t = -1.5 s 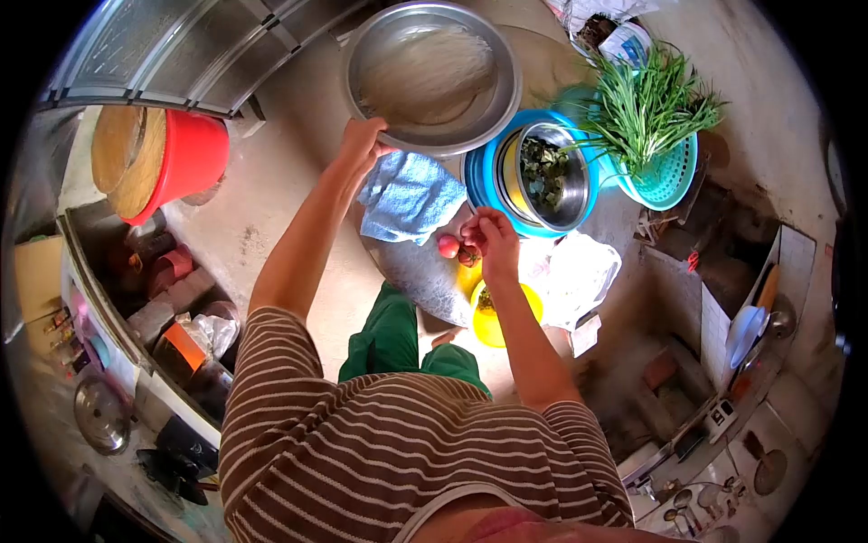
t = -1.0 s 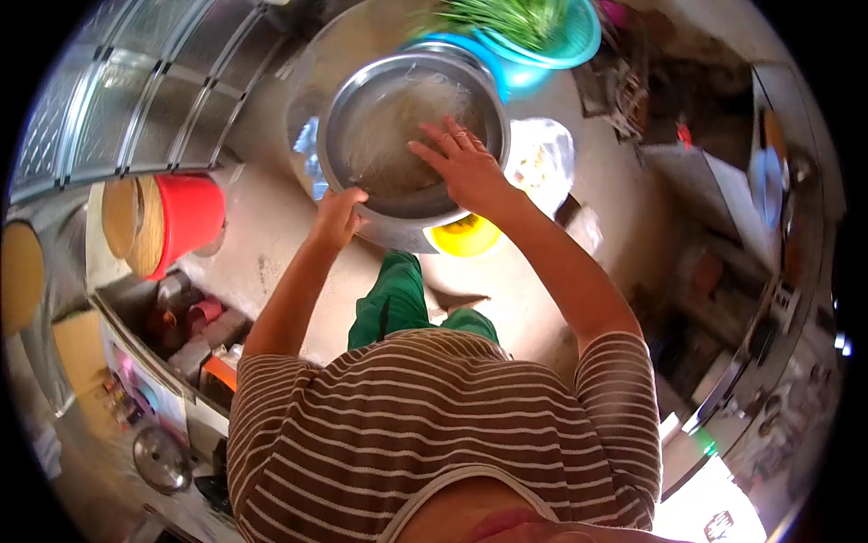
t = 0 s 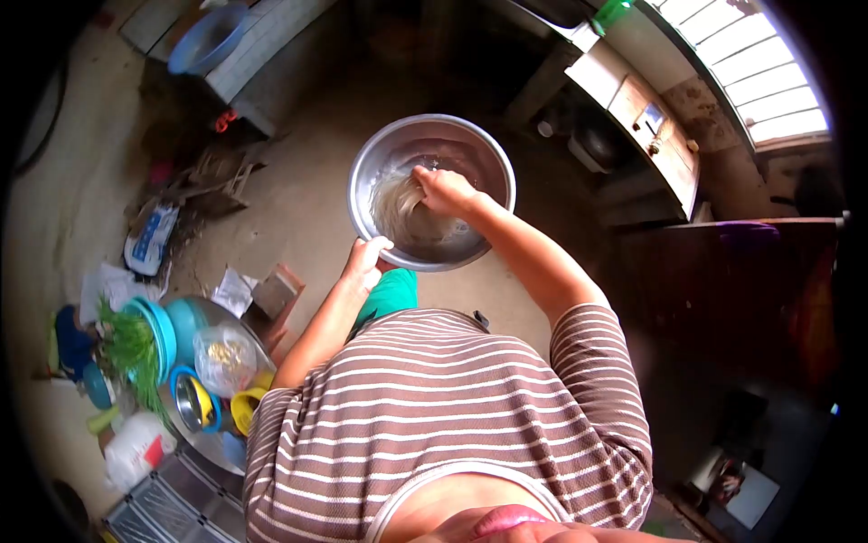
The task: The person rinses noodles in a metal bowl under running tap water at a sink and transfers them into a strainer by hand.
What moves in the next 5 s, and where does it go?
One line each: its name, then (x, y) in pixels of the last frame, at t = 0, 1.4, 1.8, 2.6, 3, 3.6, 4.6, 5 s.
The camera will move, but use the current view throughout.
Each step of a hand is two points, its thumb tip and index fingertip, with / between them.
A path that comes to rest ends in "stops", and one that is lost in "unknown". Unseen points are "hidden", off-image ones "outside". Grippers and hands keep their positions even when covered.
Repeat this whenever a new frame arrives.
round metal bowl: (433, 193) outside outside outside outside outside outside outside
translucent white noodles: (406, 205) outside outside outside outside outside outside outside
left hand: (390, 242)/(393, 236) outside outside outside outside outside outside outside
right hand: (424, 191)/(421, 178) outside outside outside outside outside outside outside

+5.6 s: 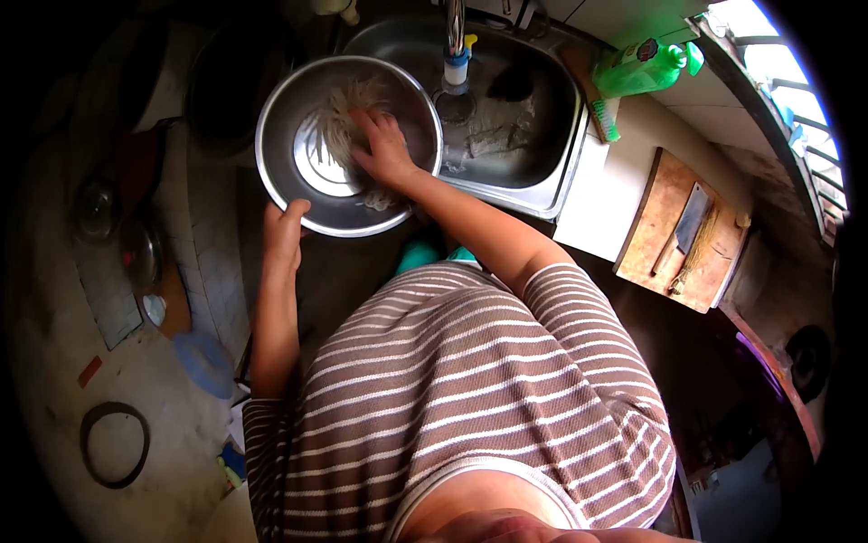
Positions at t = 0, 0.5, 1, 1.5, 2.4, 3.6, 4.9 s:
round metal bowl: (349, 145) (423, 114) (451, 105) (449, 107) stops
translucent white noodles: (350, 125) (433, 109) (464, 104) (456, 108) stops
chrome faucet handle: hidden outside outside outside outside outside (505, 19)
left hand: (306, 203)/(301, 182) (375, 151)/(377, 145) (405, 131)/(408, 121) (403, 131)/(406, 122) (399, 124)/(394, 117) (398, 122)/(391, 117) (393, 122)/(375, 98)
right hand: (356, 153)/(355, 111) (426, 136)/(414, 124) (506, 3)/outside outside (522, 8)/outside (516, 15)/outside (495, 23)/(533, 6)

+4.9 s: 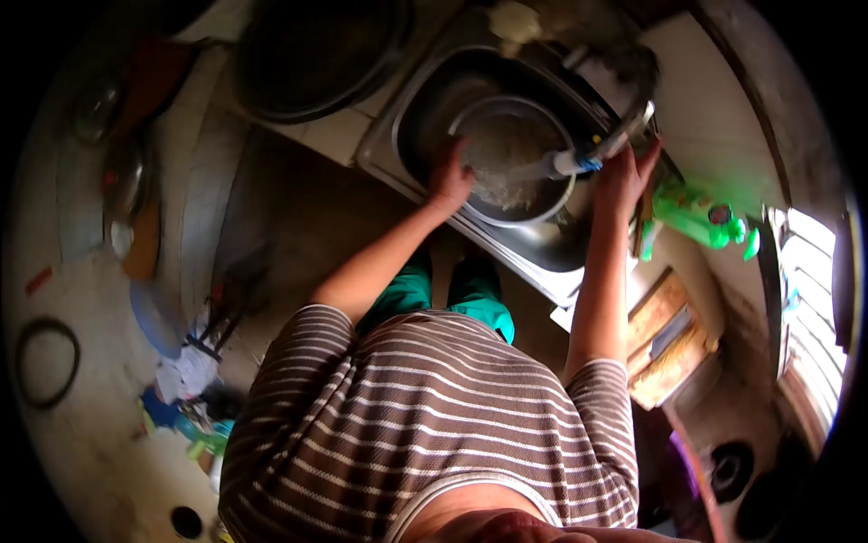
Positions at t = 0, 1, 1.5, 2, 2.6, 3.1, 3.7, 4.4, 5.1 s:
chrome faucet handle: (628, 136) (627, 101) stops
left hand: (470, 168)/(466, 137) (363, 262)/(371, 249) (422, 416)/(433, 412) (455, 487)/(466, 484) (470, 504)/(476, 501) (532, 512)/(534, 511) outside outside outside/(574, 535)
right hand: (626, 141)/(656, 137) (495, 299)/(496, 287) (438, 432)/(436, 427) (460, 486)/(458, 482) (451, 503)/(450, 499) (514, 534)/(514, 532) outside outside outside

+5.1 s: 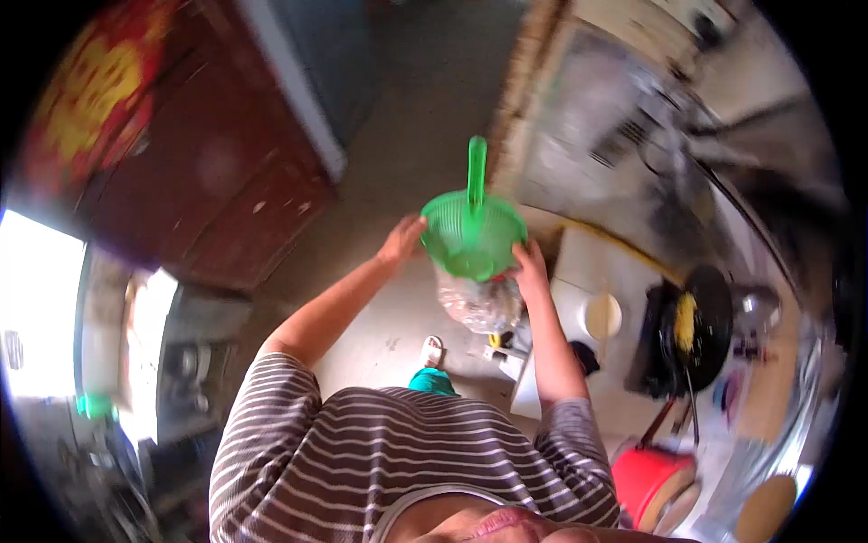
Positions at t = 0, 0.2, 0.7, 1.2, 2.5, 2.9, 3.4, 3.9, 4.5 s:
green plastic strainer with handle: (473, 235) (382, 286) (226, 445) (192, 504) (136, 505) (121, 502) (115, 500) (118, 503) (142, 539)
large black pot: (137, 523) (137, 523) (137, 523) (137, 523) (137, 523) (137, 523) (135, 519) (138, 526) outside
left hand: (423, 218)/(420, 218) (321, 301)/(341, 301) (246, 483)/(248, 473) (215, 513)/(215, 508) (156, 523)/(157, 519) (153, 540)/(153, 538) (144, 537)/(149, 539) (145, 542)/(148, 542) outside
right hand: (516, 245)/(517, 235) (412, 312)/(422, 300) (250, 430)/(239, 432) (196, 490)/(204, 491) (142, 510)/(144, 506) (124, 504)/(125, 502) (115, 500)/(116, 496) (120, 507)/(121, 502) outside/(145, 539)

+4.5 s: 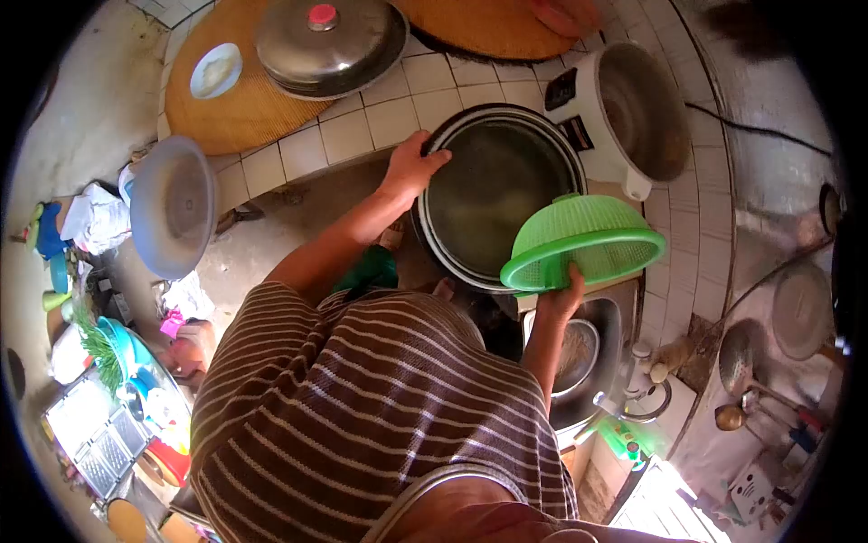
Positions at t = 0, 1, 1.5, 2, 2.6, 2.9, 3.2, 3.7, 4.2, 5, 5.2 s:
green plastic strainer with handle: (583, 247) (501, 80) (504, 157) (568, 276) (599, 284) (569, 367) (565, 390) (577, 373) (595, 264) (598, 270) (598, 270)
large black pot: (499, 197) (418, 73) stops
left hand: (448, 153)/(438, 148) (364, 35)/(360, 37) (427, 120)/(432, 109) (518, 321)/(519, 315) (556, 319)/(560, 309) (539, 393)/(544, 378) (542, 415)/(547, 402) (549, 397)/(554, 384) (552, 297)/(552, 287) (574, 341)/(570, 346) (560, 348)/(561, 350)
right hand: (571, 266)/(573, 250) (505, 99)/(507, 94) (521, 210)/(517, 202) (545, 309)/(538, 298) (557, 382)/(556, 374) (568, 405)/(564, 393) (558, 421)/(558, 412) (555, 423)/(554, 410) (556, 405)/(555, 399) (570, 351)/(563, 348) (569, 358)/(573, 359)

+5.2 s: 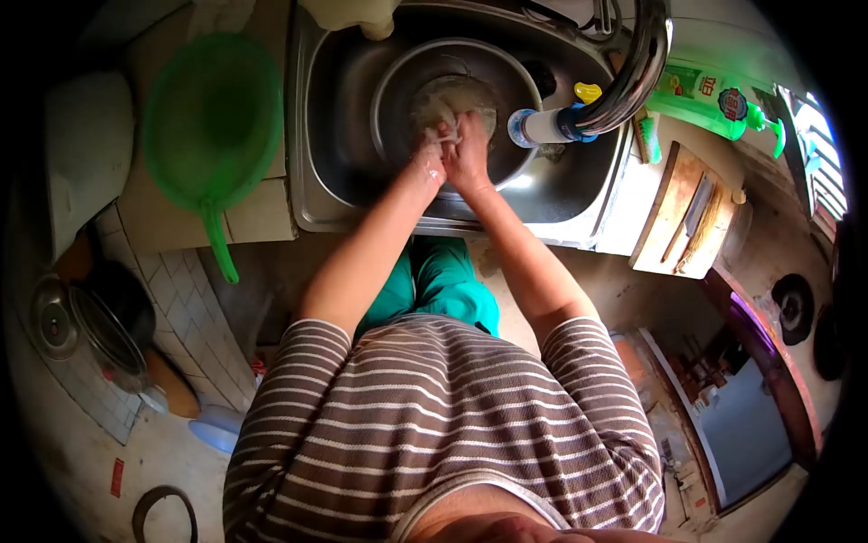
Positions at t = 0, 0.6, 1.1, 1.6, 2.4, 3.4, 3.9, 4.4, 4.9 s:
left hand: (440, 119)/(449, 114) (452, 131)/(460, 124) (451, 145)/(435, 125) (443, 144)/(427, 124) (445, 147)/(429, 129) (445, 146)/(432, 128) (443, 143)/(430, 123) (419, 114)/(404, 96) (421, 98)/(443, 92)
right hand: (438, 130)/(450, 116) (465, 121)/(474, 105) (630, 37)/(630, 22) (635, 17)/(646, 6) (622, 23)/(637, 5) (603, 30)/(655, 18) (622, 30)/(650, 17) (513, 76)/(516, 60) (421, 119)/(420, 100)

